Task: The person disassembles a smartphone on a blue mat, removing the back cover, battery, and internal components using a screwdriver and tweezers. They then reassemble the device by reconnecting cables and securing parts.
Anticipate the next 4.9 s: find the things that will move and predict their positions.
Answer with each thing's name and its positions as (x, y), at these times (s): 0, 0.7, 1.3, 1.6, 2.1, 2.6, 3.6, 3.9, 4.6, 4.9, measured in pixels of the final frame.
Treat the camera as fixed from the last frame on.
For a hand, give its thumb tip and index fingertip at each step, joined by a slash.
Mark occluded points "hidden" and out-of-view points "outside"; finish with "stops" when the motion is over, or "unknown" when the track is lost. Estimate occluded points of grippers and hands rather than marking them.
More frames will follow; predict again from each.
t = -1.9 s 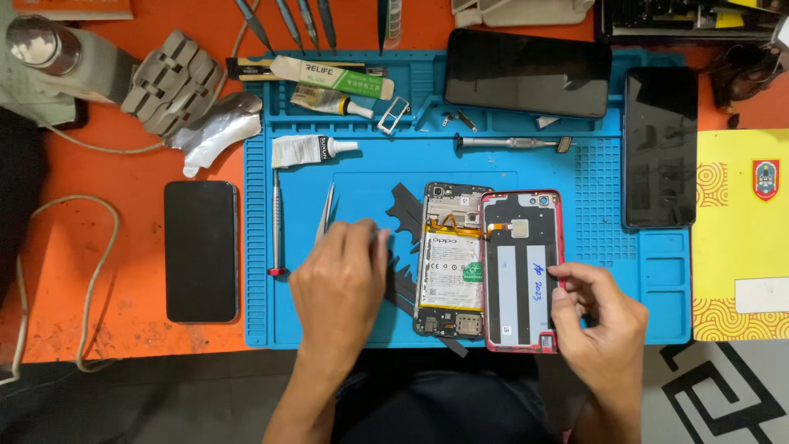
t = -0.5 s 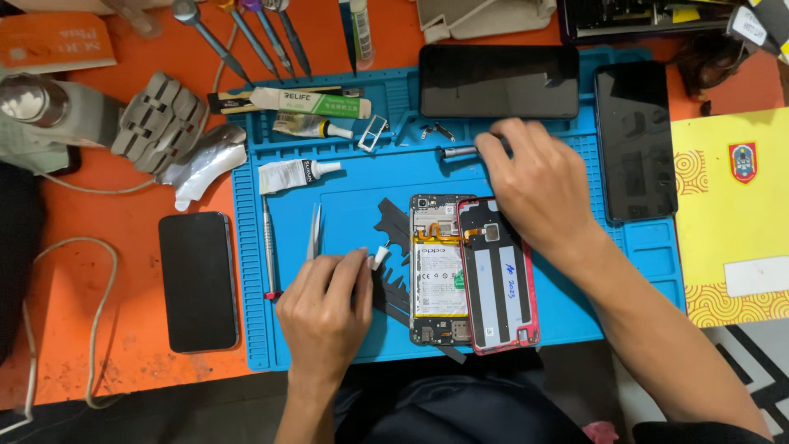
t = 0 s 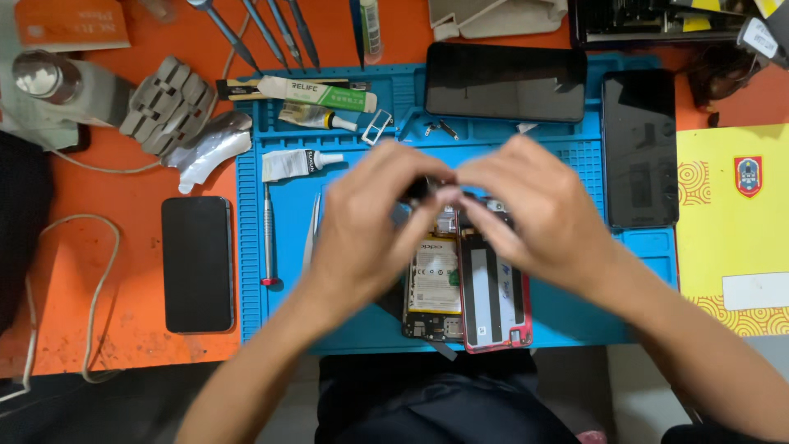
silver screwdriver with black cap: (441, 191) (371, 140) (379, 152) (380, 155) hidden hidden hidden hidden (328, 182) (327, 306)
left hand: (456, 196)/(449, 188) (393, 157)/(360, 110) (402, 175)/(384, 126) (402, 176)/(388, 126) (423, 183)/(435, 153) (416, 195)/(465, 154) (422, 183)/(432, 146) (405, 193)/(432, 141) (356, 195)/(321, 135) (326, 306)/(301, 266)
right hand: (454, 211)/(456, 189) (462, 209)/(475, 198) (496, 212)/(493, 198) (496, 212)/(482, 199) (499, 210)/(463, 206) (494, 216)/(462, 215) (492, 215)/(448, 210) (494, 213)/(448, 209) (481, 215)/(451, 188) (473, 202)/(458, 171)

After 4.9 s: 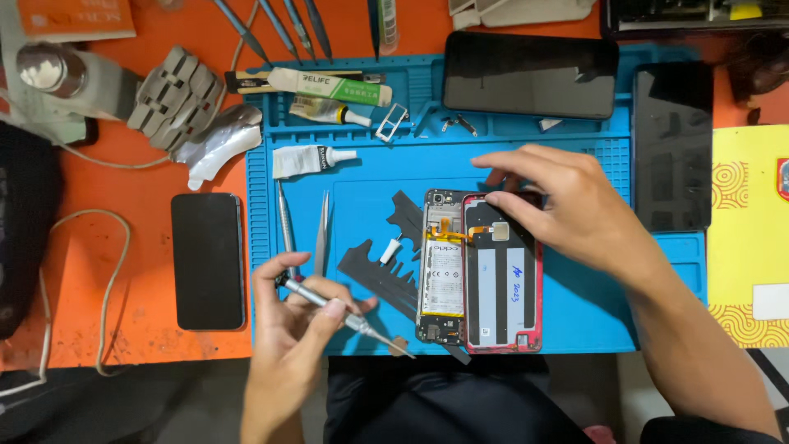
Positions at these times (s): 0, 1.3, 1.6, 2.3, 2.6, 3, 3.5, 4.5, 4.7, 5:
red phone back cover: (502, 274) (471, 268) (470, 273) (466, 286) (463, 280) (471, 293) (465, 288) (509, 261) stops
opened phone body with battery: (445, 266) (426, 238) (425, 237) (425, 234) (423, 229) (420, 229) (408, 233) (435, 250) (432, 250) (428, 248)
silver screwdriver with black cap: (339, 312) (388, 235) (374, 234) (350, 276) (377, 284) (378, 283) (354, 293) (409, 128) (424, 62) (423, 52)
flat black notched sheet: (392, 274) (392, 274) (392, 274) (392, 274) (359, 248) (358, 244) (358, 253) hidden hidden hidden
left hand: (338, 311)/(311, 269) (369, 242)/(385, 221) (370, 244)/(364, 232) (345, 284)/(350, 270) (365, 291)/(377, 280) (363, 286)/(373, 281) (347, 299)/(358, 286) (414, 149)/(421, 97) (415, 72)/(415, 66) (402, 67)/(408, 43)
right hand: (492, 203)/(476, 170) (474, 203)/(460, 184) (422, 271)/(443, 173) (402, 279)/(413, 187) (400, 267)/(420, 182) (406, 263)/(417, 185) (391, 283)/(386, 189) (457, 214)/(457, 189) (454, 231)/(454, 194) (454, 233)/(455, 194)

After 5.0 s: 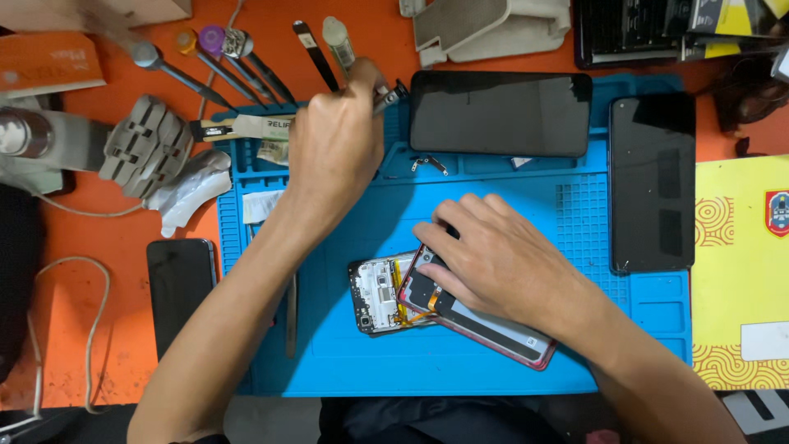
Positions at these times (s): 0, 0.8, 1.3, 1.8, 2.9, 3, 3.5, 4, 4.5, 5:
red phone back cover: (478, 306) (475, 299) (464, 294) (449, 271) (433, 230) (424, 228) (428, 219) stops
opened phone body with battery: (402, 291) (407, 295) (411, 299) (425, 300) (425, 300) (425, 300) (425, 300) (422, 301) (413, 314) (412, 311)
silver screwdriver with black cap: (387, 97) (355, 295) (356, 313) (355, 355) (351, 339) (351, 339) (283, 384) (280, 313) (326, 340) (257, 319)
left hand: (367, 113)/(370, 90) (365, 318)/(349, 285) (373, 347)/(352, 294) (355, 357)/(356, 349) (356, 359)/(359, 338) (357, 361)/(360, 337) (289, 387)/(289, 367) (265, 319)/(242, 283) (326, 355)/(290, 316) (290, 317)/(225, 305)
right hand: (422, 282)/(422, 244) (475, 358)/(499, 251) (468, 356)/(463, 263) (458, 343)/(441, 235) (441, 286)/(429, 200) (428, 280)/(415, 200) (446, 360)/(442, 279) (449, 354)/(453, 275) (423, 376)/(428, 350) (411, 343)/(418, 300)

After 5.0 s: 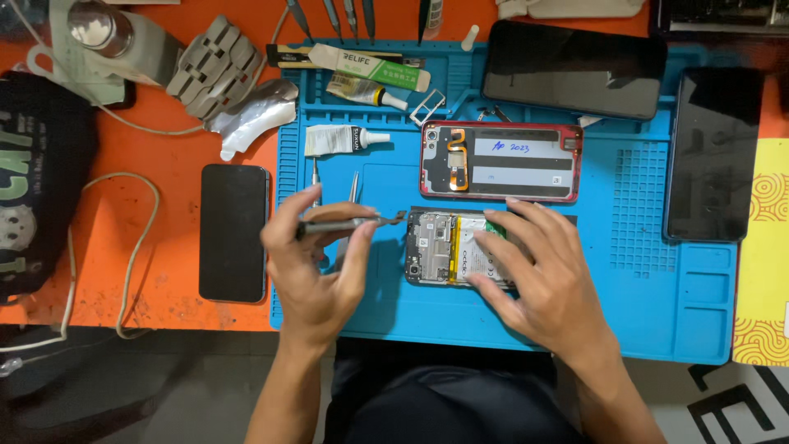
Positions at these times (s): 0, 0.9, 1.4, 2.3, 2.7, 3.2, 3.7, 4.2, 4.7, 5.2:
silver screwdriver with black cap: (343, 224) hidden hidden hidden hidden (329, 214) (352, 238) hidden hidden hidden
left hand: (370, 231)/(319, 202) (397, 235)/(451, 207) (404, 233)/(437, 194) (428, 208)/(408, 177) (418, 213)/(419, 179) (363, 218)/(310, 183) (386, 243)/(339, 216) (409, 257)/(433, 205) (413, 231)/(428, 217) (422, 244)/(399, 227)

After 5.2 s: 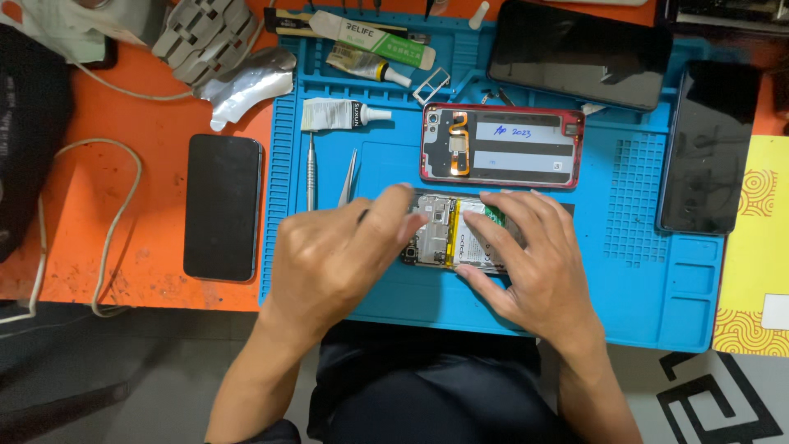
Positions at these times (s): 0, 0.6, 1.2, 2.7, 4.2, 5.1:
silver screwdriver with black cap: hidden (375, 217) (347, 244) hidden hidden hidden
left hand: (426, 222)/(404, 203) (404, 226)/(382, 189) (385, 242)/(339, 220) (399, 246)/(417, 224) (401, 251)/(414, 221) (428, 249)/(396, 235)

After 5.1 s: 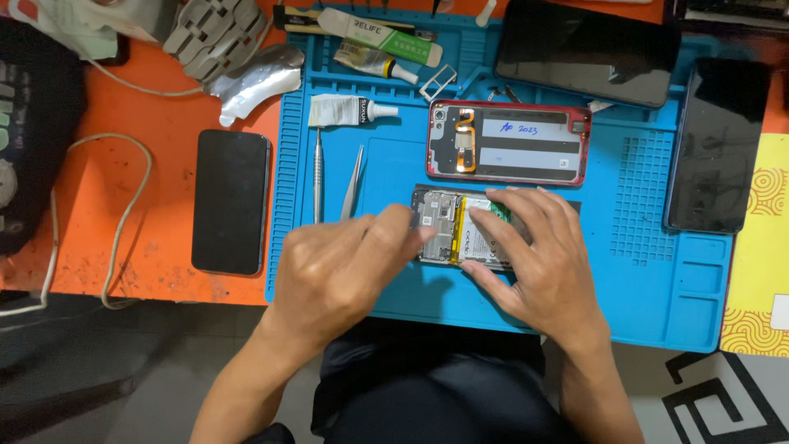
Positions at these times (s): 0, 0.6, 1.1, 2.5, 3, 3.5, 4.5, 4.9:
silver screwdriver with black cap: hidden hidden (381, 218) hidden hidden hidden (350, 239) hidden
left hand: (434, 243)/(402, 229) (388, 259)/(437, 216) (405, 236)/(403, 195) (436, 243)/(416, 228) (429, 239)/(428, 222) (428, 236)/(430, 208) (386, 247)/(352, 221) (421, 265)/(386, 259)

